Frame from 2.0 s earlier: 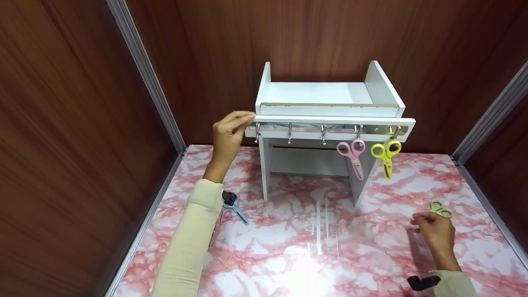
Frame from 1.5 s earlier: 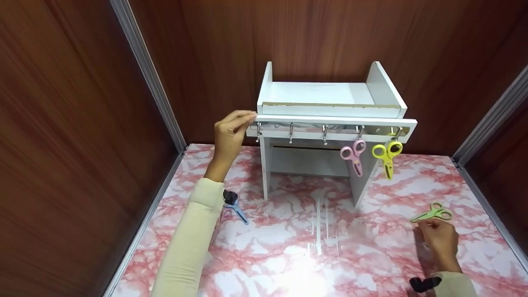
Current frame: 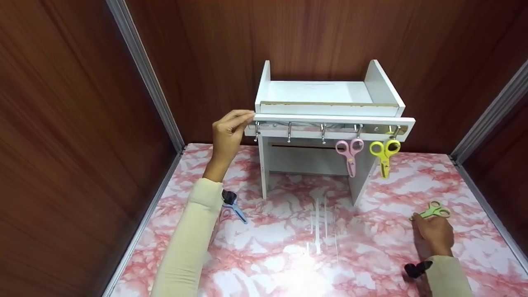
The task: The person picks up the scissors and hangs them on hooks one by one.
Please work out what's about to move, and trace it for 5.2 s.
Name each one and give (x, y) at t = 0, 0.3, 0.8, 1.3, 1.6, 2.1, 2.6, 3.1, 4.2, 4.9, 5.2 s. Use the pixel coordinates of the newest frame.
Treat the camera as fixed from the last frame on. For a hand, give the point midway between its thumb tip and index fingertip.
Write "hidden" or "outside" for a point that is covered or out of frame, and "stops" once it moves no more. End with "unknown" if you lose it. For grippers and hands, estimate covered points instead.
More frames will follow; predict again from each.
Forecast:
green scissors: (432, 211) (432, 211) (431, 211) (422, 205) (418, 204) (417, 205) (417, 205) (417, 203) (421, 189) (423, 180) (423, 177)
right hand: (423, 218) (422, 218) (421, 220) (423, 223) (422, 224) (424, 224) (423, 222) (422, 223) (426, 211) (427, 204) (428, 201)

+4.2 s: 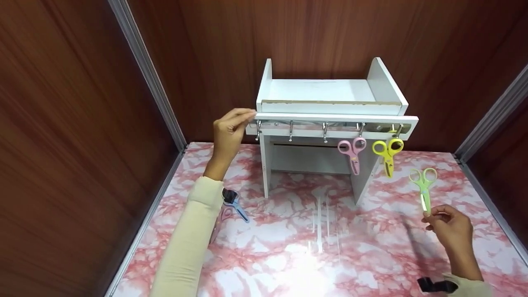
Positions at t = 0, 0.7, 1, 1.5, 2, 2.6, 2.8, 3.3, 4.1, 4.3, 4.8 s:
green scissors: (424, 188) (426, 179) (426, 176) (425, 170) (419, 165) (415, 163) (407, 162) (388, 161) (362, 159) (355, 159) (338, 162)
right hand: (429, 210) (431, 203) (431, 200) (430, 196) (423, 192) (419, 190) (413, 189) (397, 185) (374, 183) (368, 183) (355, 185)

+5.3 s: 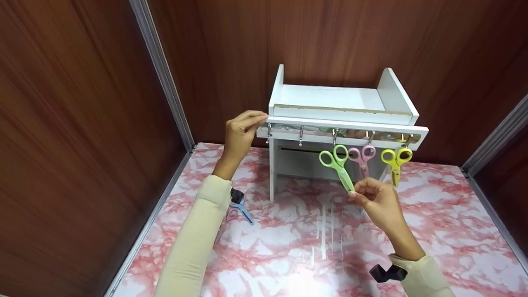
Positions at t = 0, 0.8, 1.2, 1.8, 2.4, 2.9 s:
right hand: (356, 191) (352, 188) (350, 186) (349, 182) (349, 180) (368, 175)

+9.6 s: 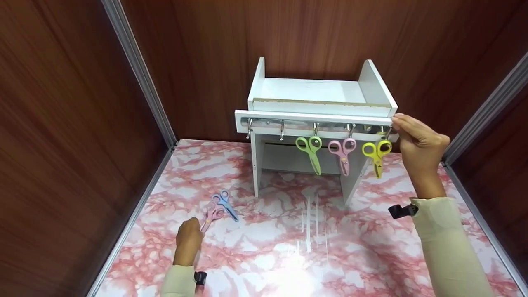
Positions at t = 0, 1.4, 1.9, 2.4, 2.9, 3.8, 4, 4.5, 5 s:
pink scissors: (210, 218) (212, 203) (217, 197) (222, 194) (230, 191) (249, 181) (254, 178) (257, 176) (267, 171)
left hand: (203, 229) (214, 217) (222, 212) (228, 209) (237, 205) (257, 197) (261, 195) (267, 192) (276, 186)

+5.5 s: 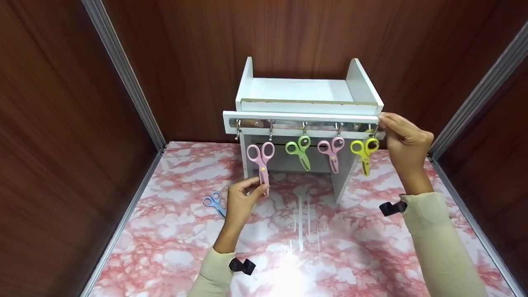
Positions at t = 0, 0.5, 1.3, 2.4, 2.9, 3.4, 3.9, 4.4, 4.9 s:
pink scissors: (262, 163) (263, 160) (265, 158) (268, 154) stops
left hand: (271, 180) (272, 175) (273, 175) (277, 172) (279, 172) (273, 173) (265, 181) (248, 186) (235, 190)

